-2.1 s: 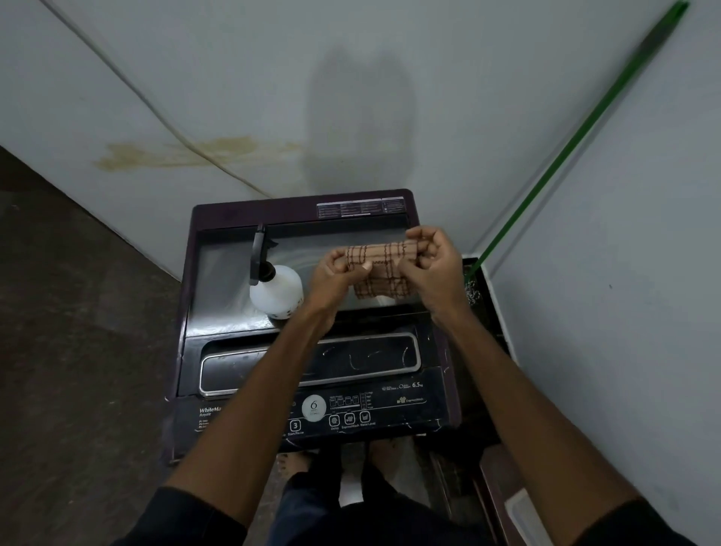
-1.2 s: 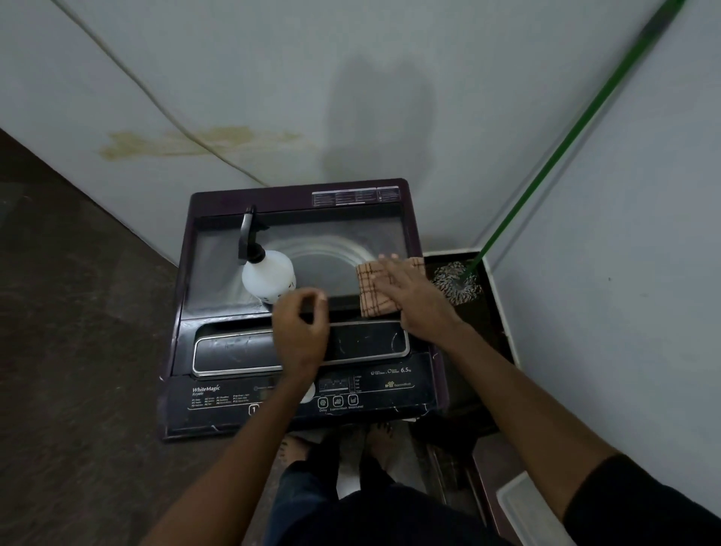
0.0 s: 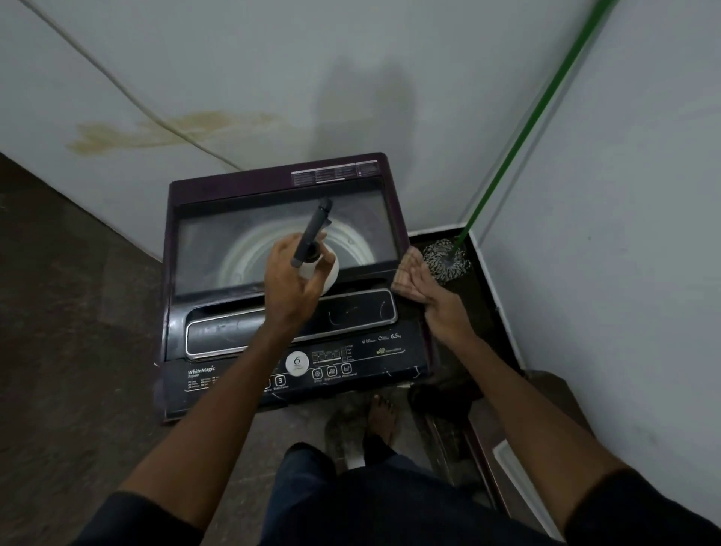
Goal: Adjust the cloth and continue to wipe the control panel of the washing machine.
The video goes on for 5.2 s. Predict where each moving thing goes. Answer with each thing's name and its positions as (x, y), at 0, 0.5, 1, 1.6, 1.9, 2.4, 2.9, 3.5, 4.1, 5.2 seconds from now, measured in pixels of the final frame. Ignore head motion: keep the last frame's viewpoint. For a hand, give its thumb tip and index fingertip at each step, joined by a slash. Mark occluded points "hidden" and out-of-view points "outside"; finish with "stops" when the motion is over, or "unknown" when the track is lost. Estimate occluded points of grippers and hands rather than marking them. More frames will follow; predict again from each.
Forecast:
brown checked cloth: (410, 276) (402, 290) (338, 324) (373, 299) (325, 326) (325, 311) (298, 303) (260, 337) (247, 319) (146, 369)
white spray bottle with black trigger: (315, 261) (277, 311) (251, 354) (238, 339) (238, 332) (215, 337) (196, 347) (165, 362) (113, 387) (61, 434)
left hand: (329, 250)/(326, 234) (287, 297)/(285, 288) (263, 339)/(265, 329) (255, 321)/(254, 307) (256, 315)/(253, 308) (226, 315)/(227, 312) (204, 325)/(209, 315) (170, 341)/(171, 328) (107, 368)/(118, 348) (62, 412)/(66, 397)
right hand: (431, 306)/(412, 274) (422, 327)/(401, 289) (368, 361)/(331, 327) (404, 335)/(368, 298) (367, 357)/(319, 326) (361, 334)/(316, 308) (319, 329)/(286, 301) (290, 360)/(250, 338) (272, 343)/(236, 315) (178, 387)/(139, 373)

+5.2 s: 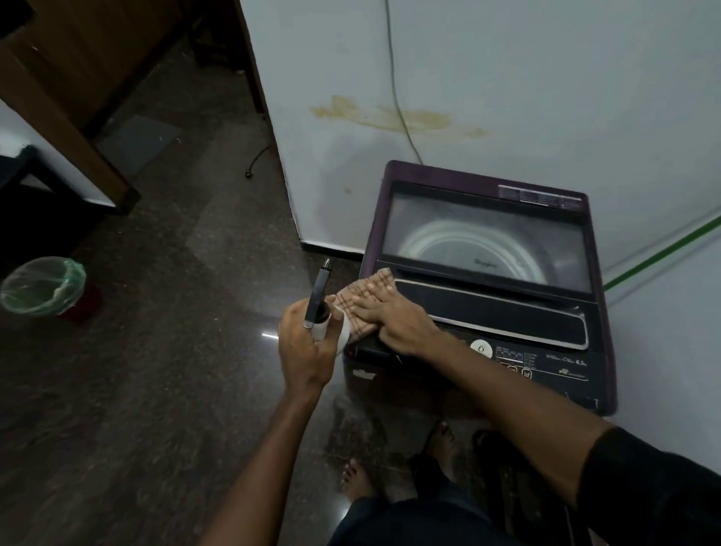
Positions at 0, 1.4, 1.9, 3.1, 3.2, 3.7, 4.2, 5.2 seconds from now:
brown checked cloth: (362, 303) (393, 347) (437, 343) (494, 386) (532, 375) (550, 375) (580, 369) (613, 363)
white spray bottle with black trigger: (324, 325) (332, 336) (353, 341) (441, 351) (447, 350) (459, 342) (497, 347) (541, 358)
left hand: (335, 308)/(328, 297) (344, 320)/(343, 309) (366, 324)/(362, 314) (459, 331)/(453, 327) (464, 330)/(462, 323) (479, 323)/(468, 314) (519, 330)/(506, 322) (558, 341)/(545, 329)
right hand: (384, 328)/(353, 303) (421, 381)/(382, 345) (455, 382)/(423, 337) (518, 430)/(481, 385) (550, 420)/(517, 370) (570, 421)/(536, 374) (587, 415)/(564, 361) (623, 404)/(603, 359)

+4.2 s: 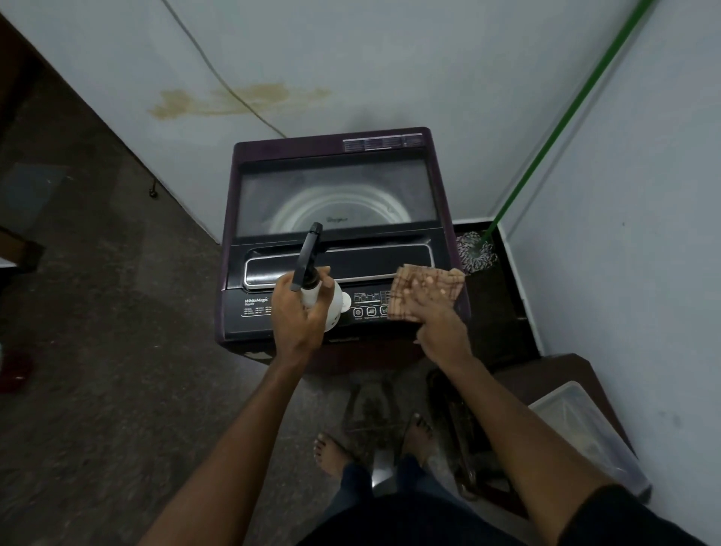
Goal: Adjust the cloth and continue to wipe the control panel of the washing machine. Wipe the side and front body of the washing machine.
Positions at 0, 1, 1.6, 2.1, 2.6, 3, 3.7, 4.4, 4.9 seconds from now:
brown checked cloth: (422, 292) (454, 278) (452, 289) (358, 251) (264, 271) (401, 302) (447, 291) (443, 302) (298, 329)
white spray bottle with black trigger: (315, 295) (359, 293) (344, 302) (293, 312) (242, 321) (282, 317) (341, 307) (305, 357) (252, 396)
left hand: (325, 275)/(325, 270) (366, 273)/(363, 265) (349, 283)/(344, 273) (297, 290)/(292, 285) (245, 302)/(234, 301) (286, 297)/(283, 290) (348, 290)/(344, 282) (311, 342)/(307, 331) (250, 382)/(251, 367)
right hand: (435, 330)/(408, 289) (468, 311)/(445, 277) (462, 323)/(442, 286) (364, 287)/(340, 252) (286, 302)/(245, 284) (427, 343)/(388, 309) (442, 328)/(434, 288) (429, 337)/(431, 292) (309, 351)/(282, 324)

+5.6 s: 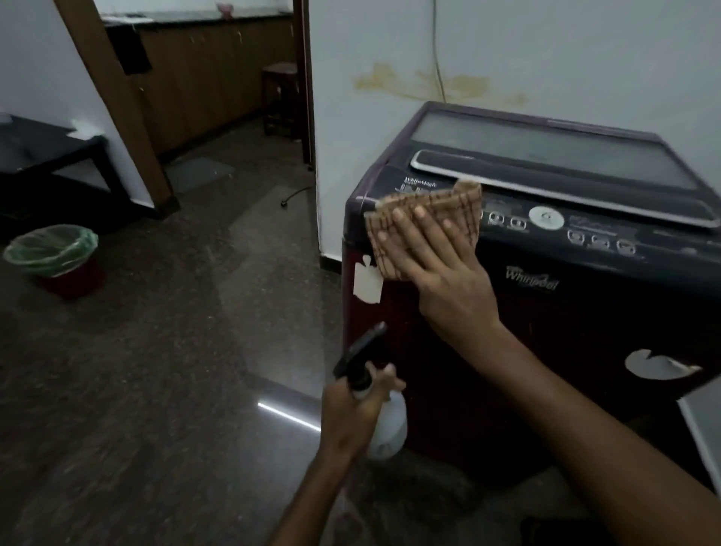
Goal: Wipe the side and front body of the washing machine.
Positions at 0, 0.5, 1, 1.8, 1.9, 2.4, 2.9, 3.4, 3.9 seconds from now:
brown checked cloth: (425, 226) (420, 265) (423, 286) (435, 303) (456, 286) (499, 288) (540, 309) (566, 336) (575, 360)
white spray bottle with black trigger: (374, 403) (363, 368) (372, 389) (387, 397) (391, 398) (413, 391) (437, 407) (463, 427) (485, 427)
left hand: (392, 366)/(397, 383) (378, 332)/(387, 352) (382, 346)/(394, 376) (405, 358)/(413, 381) (410, 359)/(419, 389) (431, 353)/(440, 384) (463, 369)/(465, 397) (492, 392)/(495, 418) (515, 392)/(520, 424)
right hand: (434, 264)/(395, 226) (422, 298)/(391, 264) (426, 316)/(397, 289) (433, 334)/(411, 310) (449, 315)/(433, 284) (494, 314)/(477, 280) (528, 337)/(522, 299) (557, 365)/(543, 330) (573, 383)/(555, 357)

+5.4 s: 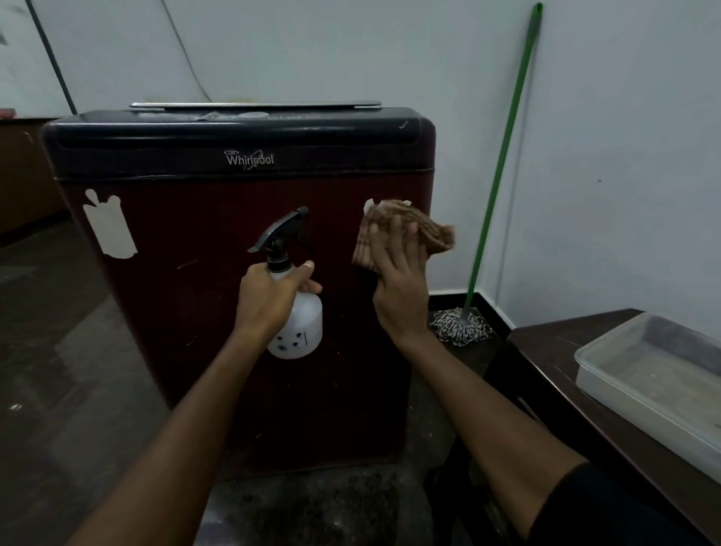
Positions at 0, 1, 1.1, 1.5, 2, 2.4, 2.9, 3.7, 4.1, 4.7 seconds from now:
brown checked cloth: (398, 234) (348, 272) (368, 285) (318, 296) (295, 299) (252, 293) (227, 304) (231, 251) (256, 279) (246, 257)
white spray bottle with black trigger: (290, 302) (254, 316) (244, 317) (188, 329) (152, 339) (114, 373) (123, 410) (153, 399) (133, 421) (126, 438)
left hand: (308, 261)/(310, 287) (275, 272)/(276, 301) (266, 271)/(268, 302) (212, 278)/(219, 306) (169, 288)/(183, 319) (125, 324)/(144, 348) (137, 353)/(155, 373) (148, 345)/(153, 324) (148, 362)/(155, 340) (162, 378)/(163, 370)
right hand: (393, 271)/(380, 224) (369, 299)/(329, 272) (389, 310)/(348, 285) (339, 321)/(299, 302) (311, 326)/(275, 306) (278, 316)/(230, 302) (247, 328)/(201, 315) (258, 277)/(207, 254) (277, 302)/(236, 282) (262, 285)/(222, 259)

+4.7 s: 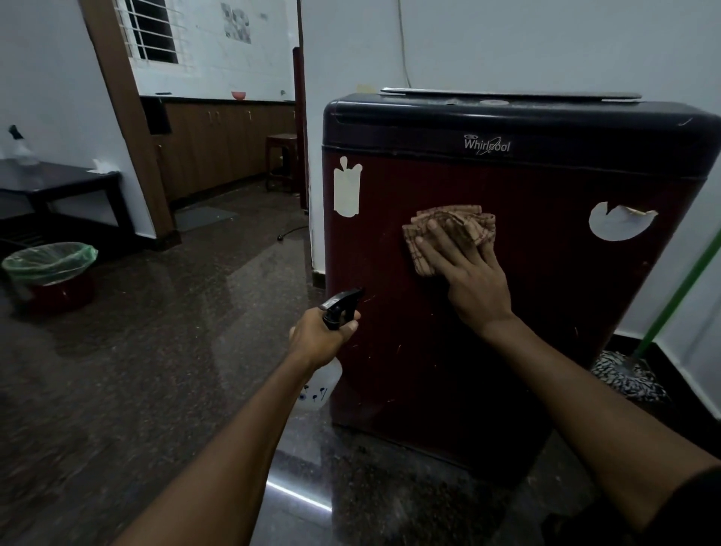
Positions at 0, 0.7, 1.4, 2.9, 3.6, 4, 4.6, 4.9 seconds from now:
brown checked cloth: (448, 236) (388, 279) (403, 260) (348, 272) (394, 344) (413, 326) (487, 332) (468, 337)
white spray bottle with black trigger: (323, 358) (319, 353) (310, 354) (302, 356) (319, 354) (333, 354) (370, 353) (373, 354)
left hand: (355, 321)/(357, 315) (342, 307)/(344, 302) (333, 314)/(336, 311) (323, 316)/(326, 315) (341, 315)/(344, 313) (356, 317)/(360, 314) (397, 317)/(402, 315) (401, 319)/(407, 318)
right hand: (454, 266)/(427, 233) (401, 301)/(366, 285) (411, 285)/(381, 261) (351, 298)/(332, 281) (405, 364)/(377, 349) (422, 348)/(396, 327) (492, 357)/(469, 330) (483, 361)/(452, 336)

